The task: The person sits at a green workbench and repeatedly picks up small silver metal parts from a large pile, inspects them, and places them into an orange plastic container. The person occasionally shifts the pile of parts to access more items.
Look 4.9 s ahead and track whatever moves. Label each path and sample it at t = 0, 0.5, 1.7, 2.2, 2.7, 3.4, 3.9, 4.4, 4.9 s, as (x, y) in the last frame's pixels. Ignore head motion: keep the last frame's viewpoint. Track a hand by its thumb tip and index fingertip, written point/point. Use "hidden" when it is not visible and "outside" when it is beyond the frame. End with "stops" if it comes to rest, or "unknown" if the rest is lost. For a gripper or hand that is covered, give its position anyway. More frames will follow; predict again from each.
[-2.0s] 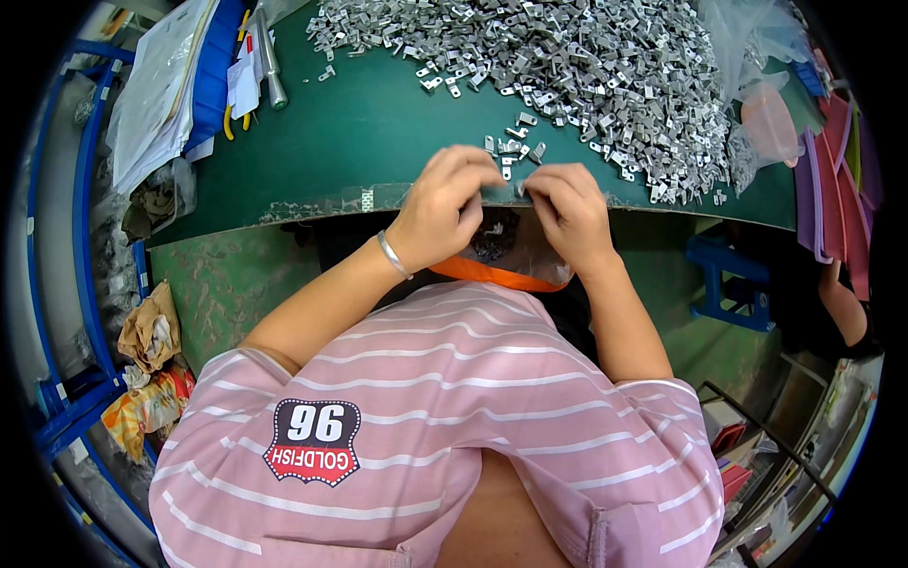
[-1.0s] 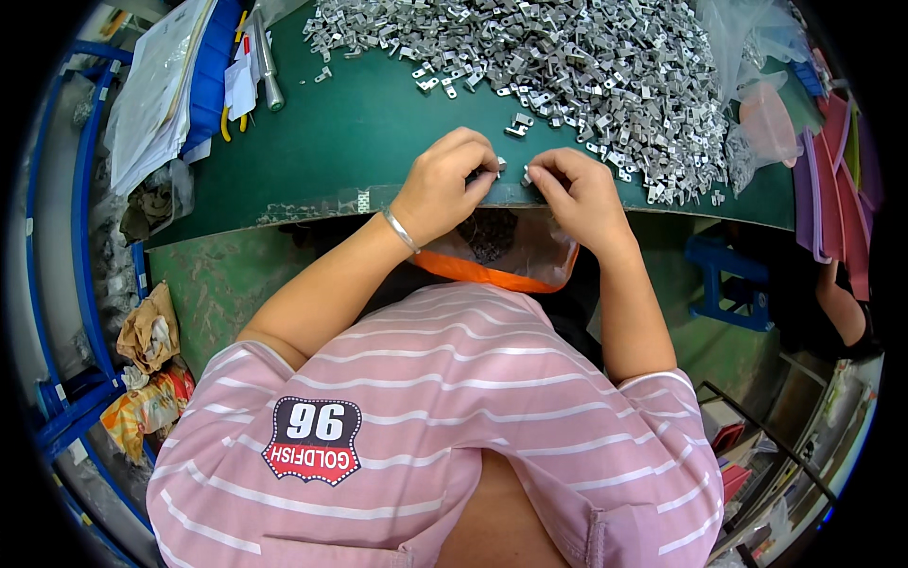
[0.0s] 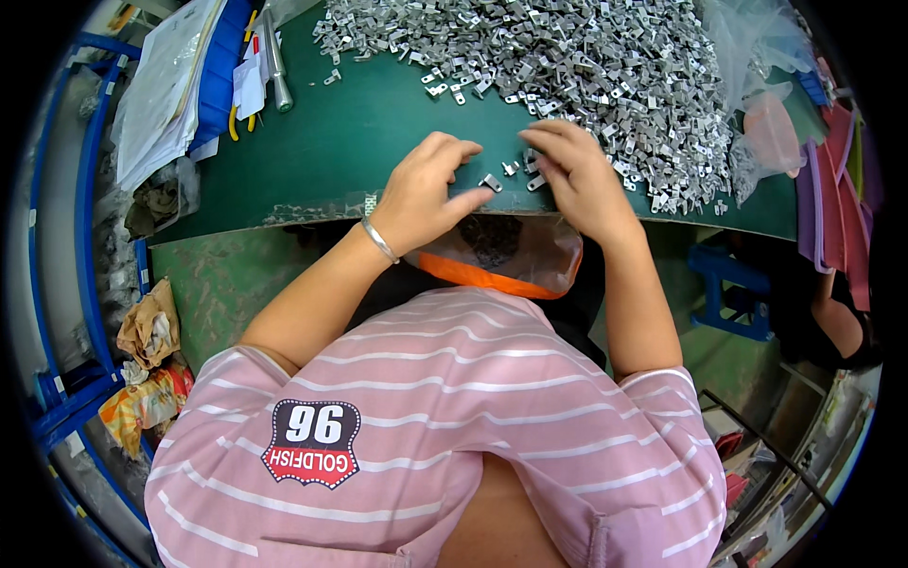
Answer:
pile of silver metal brackets: (575, 71) (553, 16) (558, 18) (562, 63) stops
small silver metal bracket: hidden hidden hidden (384, 112) (384, 112) (384, 112) (384, 112) (382, 109) (495, 179)
small silver metal bracket: hidden hidden hidden hidden hidden hidden hidden (554, 184) (518, 239)
left hand: (472, 188)/(479, 165) (499, 87)/(497, 53) (530, 126)/(504, 44) (496, 162)/(506, 128) (505, 199)/(502, 189) (494, 177)/(494, 159) (490, 191)/(492, 176) (385, 118)/(374, 108) (477, 176)/(487, 170)
right hand: (535, 165)/(522, 139) (549, 111)/(541, 86) (493, 107)/(515, 52) (593, 149)/(596, 134) (558, 201)/(563, 188) (527, 182)/(535, 164) (533, 186)/(537, 165) (553, 188)/(562, 173) (538, 229)/(542, 219)

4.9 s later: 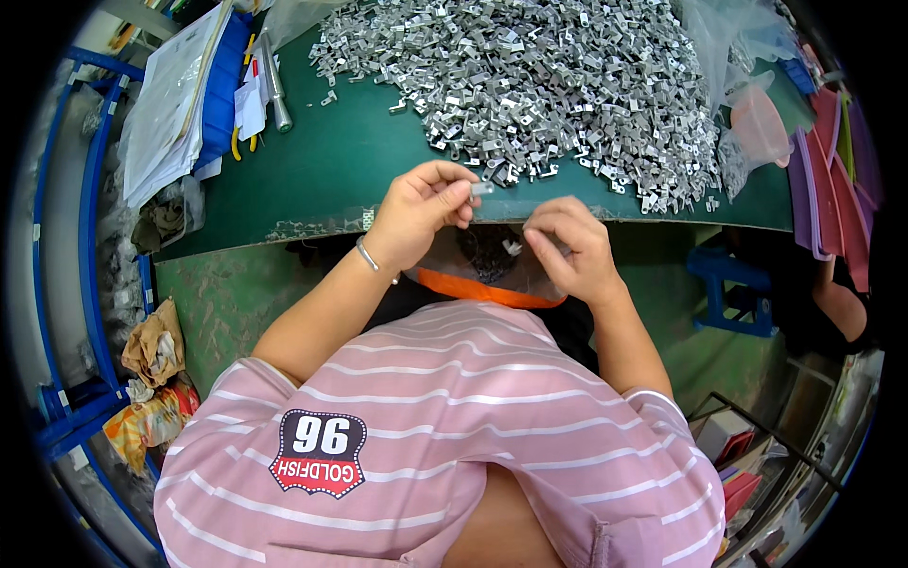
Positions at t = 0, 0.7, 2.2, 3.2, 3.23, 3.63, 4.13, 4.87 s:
left hand: (468, 188)/(477, 182) (495, 183)/(496, 171) (490, 215)/(492, 204) (500, 222)/(502, 208) (501, 213)/(502, 197) (506, 213)/(505, 200) (486, 199)/(488, 178) (503, 194)/(506, 174)
right hand: (530, 236)/(533, 226) (535, 208)/(540, 202) (516, 192)/(514, 179) (524, 235)/(530, 229) (525, 221)/(531, 215) (541, 185)/(538, 177) (534, 193)/(533, 164) (525, 192)/(529, 174)

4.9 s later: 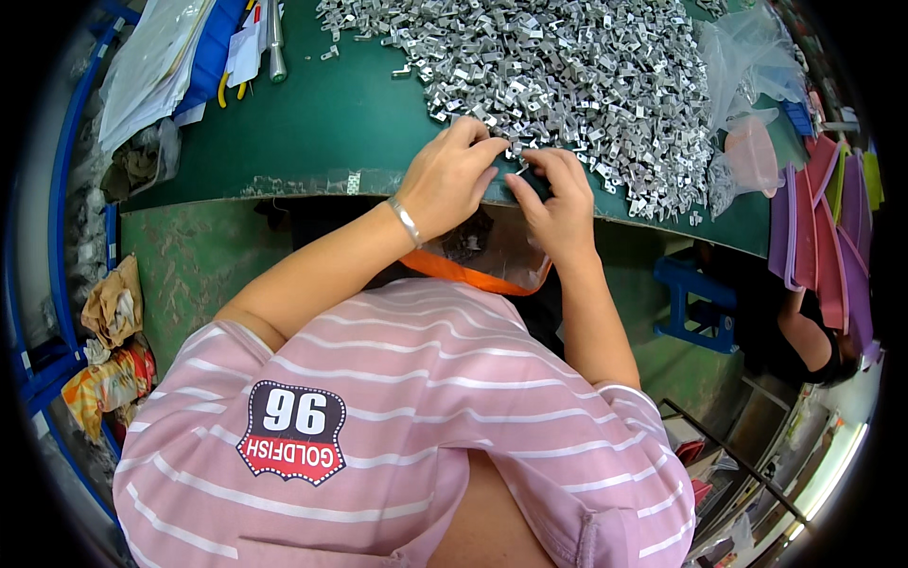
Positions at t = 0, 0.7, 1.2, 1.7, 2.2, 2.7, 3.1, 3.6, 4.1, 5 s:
small silver metal bracket: hidden hidden hidden hidden hidden (498, 170) (471, 163) hidden hidden hidden
left hand: (495, 176)/(502, 156) (504, 183)/(511, 159) (490, 174)/(494, 159) (491, 191)/(490, 179) (479, 197)/(477, 182) (487, 175)/(488, 155) (466, 161)/(470, 142) (486, 193)/(493, 183) (483, 204)/(487, 195) (506, 176)/(507, 163)
right hand: (517, 178)/(525, 160) (527, 155)/(527, 143) (508, 183)/(515, 163) (519, 193)/(513, 184) (498, 170)/(488, 142) (512, 158)/(518, 140) (515, 152)/(514, 141) (524, 182)/(527, 168) (519, 212)/(522, 204) (528, 172)/(531, 158)

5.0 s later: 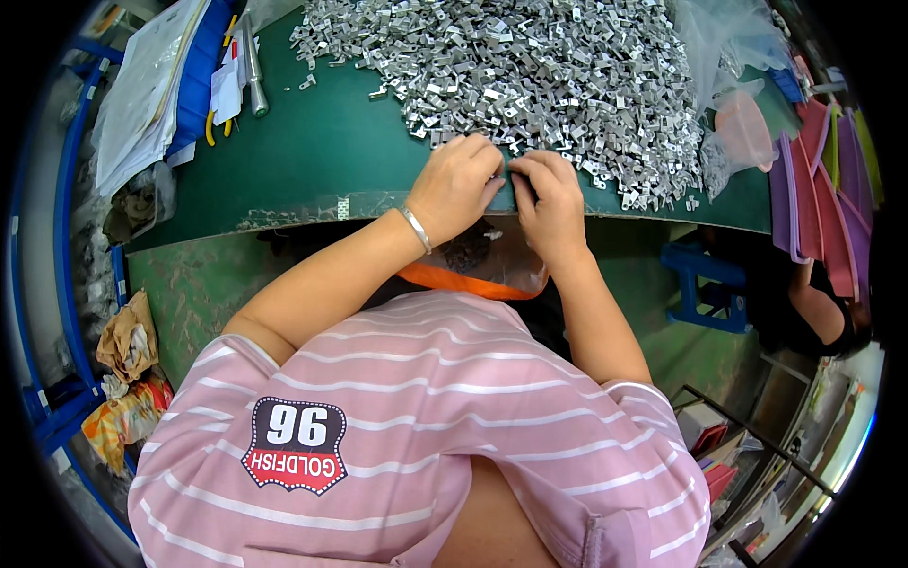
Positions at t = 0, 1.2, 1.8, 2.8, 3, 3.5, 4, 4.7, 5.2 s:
left hand: (494, 182)/(493, 170) (464, 181)/(469, 163) (474, 187)/(474, 171) (473, 194)/(475, 181) (472, 222)/(478, 209) (458, 205)/(454, 189) (475, 224)/(479, 204) (468, 178)/(469, 153) (462, 192)/(460, 171)
right hand: (516, 176)/(516, 162) (548, 171)/(550, 163) (530, 211)/(539, 201) (525, 179)/(529, 176) (518, 190)/(517, 178) (501, 195)/(504, 184) (492, 195)/(496, 184) (497, 187)/(495, 176) (494, 187)/(497, 178)

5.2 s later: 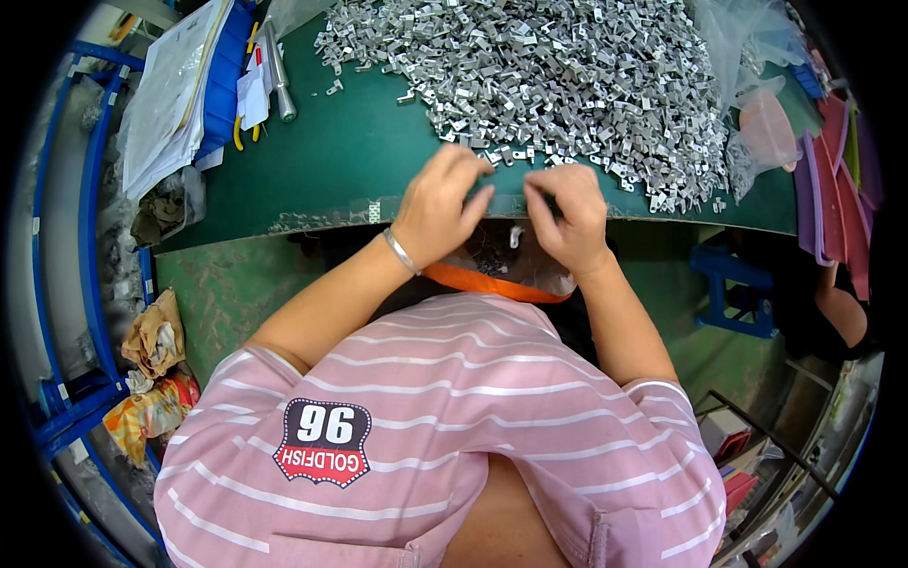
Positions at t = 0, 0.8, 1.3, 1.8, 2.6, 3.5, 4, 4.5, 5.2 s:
left hand: (492, 196)/(490, 176) (495, 217)/(494, 198) (482, 202)/(491, 181) (473, 167)/(478, 155) outside (472, 175)/(482, 164) (483, 157)/(478, 147) (454, 173)/(450, 167) (466, 193)/(474, 169)
right hand: (523, 191)/(527, 183) (525, 202)/(524, 191) (517, 237)/(516, 227) (521, 181)/(522, 155) (547, 172)/(540, 151) (519, 174)/(519, 155) (518, 191)/(523, 180) (530, 174)/(530, 168) (520, 225)/(515, 210)

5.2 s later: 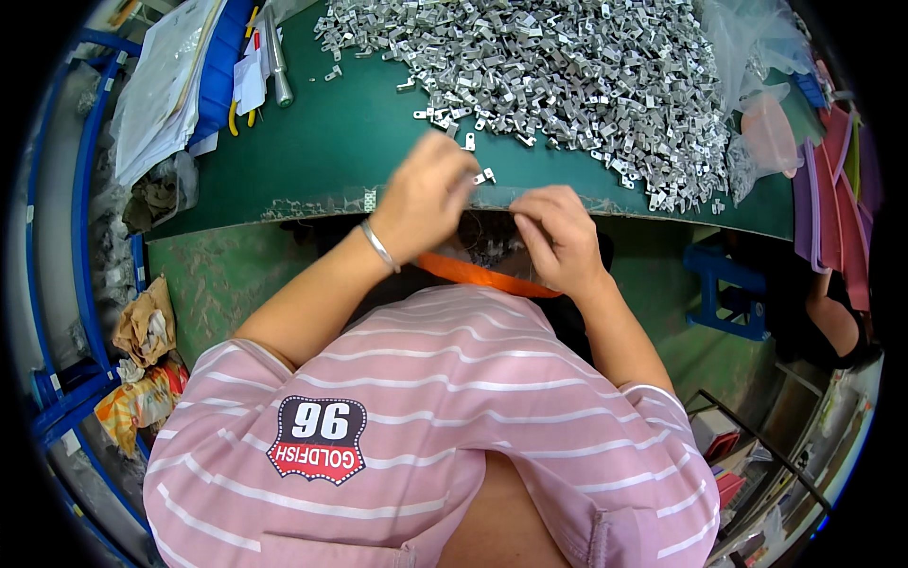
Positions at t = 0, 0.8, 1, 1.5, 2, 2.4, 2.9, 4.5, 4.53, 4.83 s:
small silver metal bracket: hidden (537, 189) (519, 207) hidden hidden hidden hidden hidden hidden hidden
left hand: (464, 182)/(473, 158) (496, 188)/(500, 164) (494, 183)/(494, 165) (497, 188)/(495, 179) (472, 167)/(463, 157) (466, 176)/(463, 163) (452, 152)/(452, 144) (437, 138)/(449, 127) (438, 138)/(448, 127) (452, 137)/(457, 126)
right hand: (518, 217)/(514, 201) (544, 184)/(543, 173) (524, 210)/(525, 202) (539, 188)/(534, 181) (512, 188)/(512, 175) (501, 173)/(493, 156) (507, 183)/(503, 173) (512, 161)/(497, 134) stops

